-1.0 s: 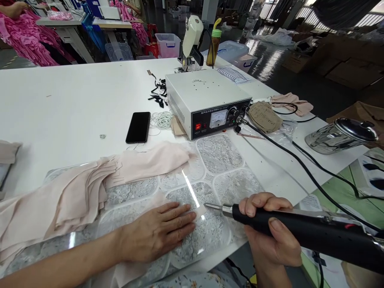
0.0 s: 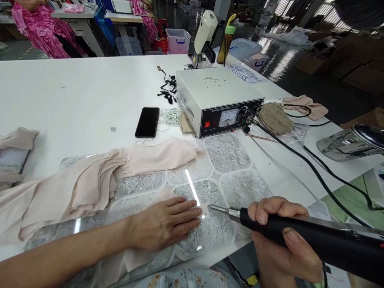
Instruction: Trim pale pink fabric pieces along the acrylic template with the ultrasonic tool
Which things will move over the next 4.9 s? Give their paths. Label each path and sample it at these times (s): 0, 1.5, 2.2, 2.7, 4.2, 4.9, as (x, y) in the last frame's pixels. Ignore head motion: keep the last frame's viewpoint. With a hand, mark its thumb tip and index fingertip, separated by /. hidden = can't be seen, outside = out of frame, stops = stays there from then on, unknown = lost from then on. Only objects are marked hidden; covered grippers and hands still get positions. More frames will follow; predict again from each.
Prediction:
black handheld ultrasonic tool: (315, 238) (309, 252) (311, 254) (327, 243) (318, 215) (311, 210)
single pale pink fabric piece: (150, 237) (150, 237) (148, 240) (154, 251) (169, 227) (171, 231)
left hand: (189, 238)/(201, 223) (188, 238)/(201, 222) (161, 234)/(175, 224) (180, 226)/(193, 223) (191, 216)/(190, 209) (189, 218)/(193, 208)
right hand: (288, 229)/(284, 218) (275, 236)/(270, 229) (272, 235)/(272, 225) (275, 218)/(276, 208) (272, 199)/(269, 188) (271, 195)/(269, 185)

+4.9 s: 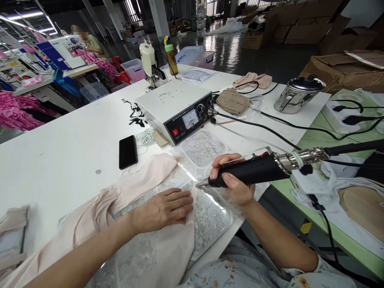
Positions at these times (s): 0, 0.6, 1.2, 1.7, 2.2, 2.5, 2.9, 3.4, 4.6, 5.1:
black handheld ultrasonic tool: (252, 170) (252, 169) (250, 168) (250, 170) (254, 183) (251, 189) (248, 189) (245, 188) (249, 204) (243, 219)
left hand: (187, 222)/(189, 211) (187, 222)/(186, 213) (187, 223)/(183, 216) (187, 222)/(184, 215) (188, 223)/(185, 218) stops
right hand: (224, 173)/(223, 165) (224, 172)/(223, 163) (223, 170)/(223, 163) (223, 172)/(222, 165) (231, 185)/(227, 175) (229, 192)/(224, 181) (226, 191)/(221, 182) (222, 191)/(220, 185) (226, 207)/(220, 199) (222, 222)/(217, 213)

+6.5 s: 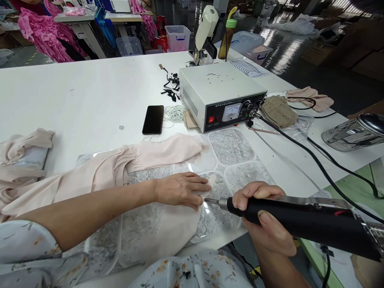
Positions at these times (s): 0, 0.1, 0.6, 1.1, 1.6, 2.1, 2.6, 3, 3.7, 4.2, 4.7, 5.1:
black handheld ultrasonic tool: (300, 221) (300, 221) (304, 226) (296, 225) (332, 240) (307, 219) (347, 251) (316, 226) (284, 195) (277, 193) stops
left hand: (199, 209)/(194, 203) (199, 210)/(194, 203) (198, 210)/(194, 204) (199, 211)/(194, 206) (197, 207)/(192, 202) (185, 227)/(192, 220) (190, 236)/(200, 218) (189, 228)/(198, 209) (187, 209)/(186, 210) (187, 207)/(187, 205) (188, 205)/(185, 205) (190, 205)/(186, 204)
right hand: (264, 211)/(260, 200) (264, 210)/(259, 200) (265, 214)/(260, 203) (259, 215)/(256, 207) (280, 219)/(277, 208) (263, 204)/(264, 195) (299, 229)/(297, 213) (283, 214)/(280, 201) (255, 187)/(255, 178) (251, 184)/(248, 174) (253, 186)/(252, 176) (253, 187)/(253, 178)

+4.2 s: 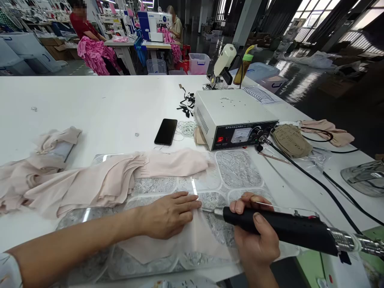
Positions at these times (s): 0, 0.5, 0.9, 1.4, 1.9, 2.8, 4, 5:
black handheld ultrasonic tool: (283, 228) (285, 230) (284, 231) (285, 233) (287, 233) (284, 229) (281, 228) (293, 229)
right hand: (255, 212)/(253, 201) (258, 216)/(257, 205) (258, 217)/(258, 206) (258, 217)/(257, 206) (260, 216)/(261, 207) (256, 214)/(258, 205) (253, 214)/(255, 210) (263, 213)/(262, 207)

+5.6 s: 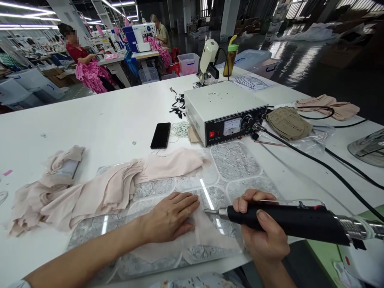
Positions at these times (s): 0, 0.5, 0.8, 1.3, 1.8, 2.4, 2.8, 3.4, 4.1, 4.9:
black handheld ultrasonic tool: (292, 221) (292, 220) (292, 220) (292, 220) (283, 218) (294, 223) (290, 224) (311, 235) (318, 245) (308, 234)
left hand: (195, 226)/(201, 205) (197, 226)/(204, 206) (198, 227)/(204, 207) (199, 229)/(203, 209) (198, 228)/(204, 209) (197, 229)/(204, 211) (197, 229)/(205, 212) (197, 232)/(202, 210) (198, 236)/(205, 217) (200, 240)/(206, 218)
right hand: (261, 210)/(257, 204) (260, 208)/(256, 202) (262, 211)/(257, 203) (262, 208)/(259, 202) (252, 205)/(252, 198) (259, 208)/(258, 202) (258, 211)/(257, 207) (276, 221)/(271, 214) (279, 232)/(275, 222) (270, 221)/(268, 215)

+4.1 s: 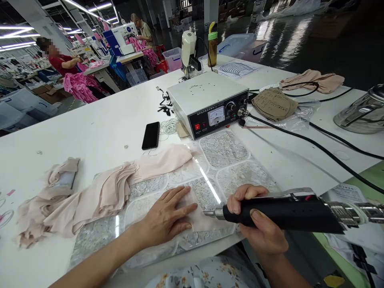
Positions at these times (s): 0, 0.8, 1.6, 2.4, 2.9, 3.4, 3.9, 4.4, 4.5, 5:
black handheld ultrasonic tool: (286, 214) (276, 206) (309, 223) (289, 215) (282, 210) (285, 210) (287, 211) (288, 212) (288, 213) (289, 216)
left hand: (191, 225)/(196, 207) (192, 228)/(198, 207) (190, 232)/(195, 219) (193, 240)/(199, 223) (197, 241)/(202, 224) (200, 240)/(202, 224) (206, 245)/(209, 226) (215, 256)/(212, 228) stops
right hand: (253, 208)/(250, 201) (245, 200)/(243, 195) (273, 214)/(267, 204) (261, 212)/(255, 200) (256, 209)/(250, 198) (257, 209)/(252, 198) (258, 209)/(253, 199) (260, 210)/(254, 198) (261, 210)/(254, 198) (267, 212)/(261, 200)

